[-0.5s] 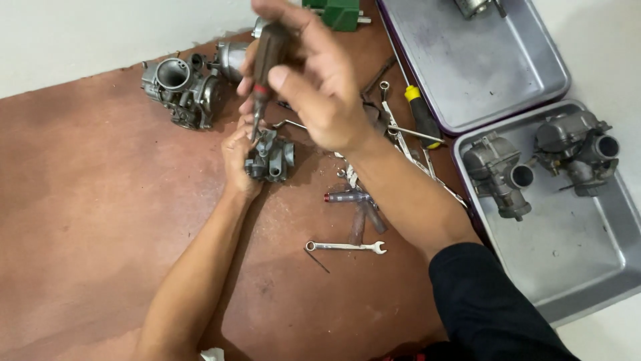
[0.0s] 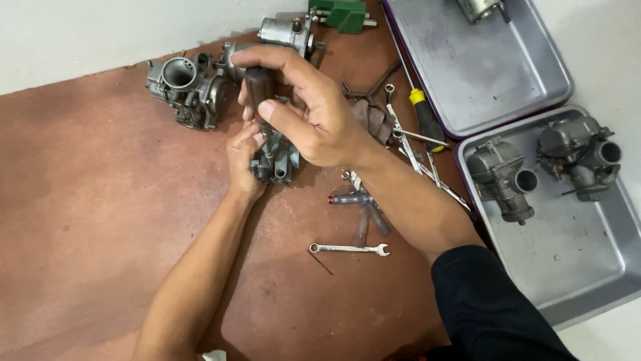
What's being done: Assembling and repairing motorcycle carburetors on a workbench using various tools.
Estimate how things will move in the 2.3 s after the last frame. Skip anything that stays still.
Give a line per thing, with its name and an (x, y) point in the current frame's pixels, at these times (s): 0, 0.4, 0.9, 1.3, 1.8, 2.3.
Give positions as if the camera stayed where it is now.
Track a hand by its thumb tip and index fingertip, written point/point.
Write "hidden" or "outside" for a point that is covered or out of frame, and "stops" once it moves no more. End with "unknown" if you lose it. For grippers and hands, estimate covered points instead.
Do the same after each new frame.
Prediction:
dark brown-handled screwdriver: (261, 97) (258, 108) (260, 114) (259, 124) (255, 114) (256, 112)
right hand: (265, 107)/(239, 60) (260, 118)/(235, 80) (242, 138)/(244, 96) (237, 147)/(233, 104) (255, 120)/(236, 89) (252, 117)/(231, 91)

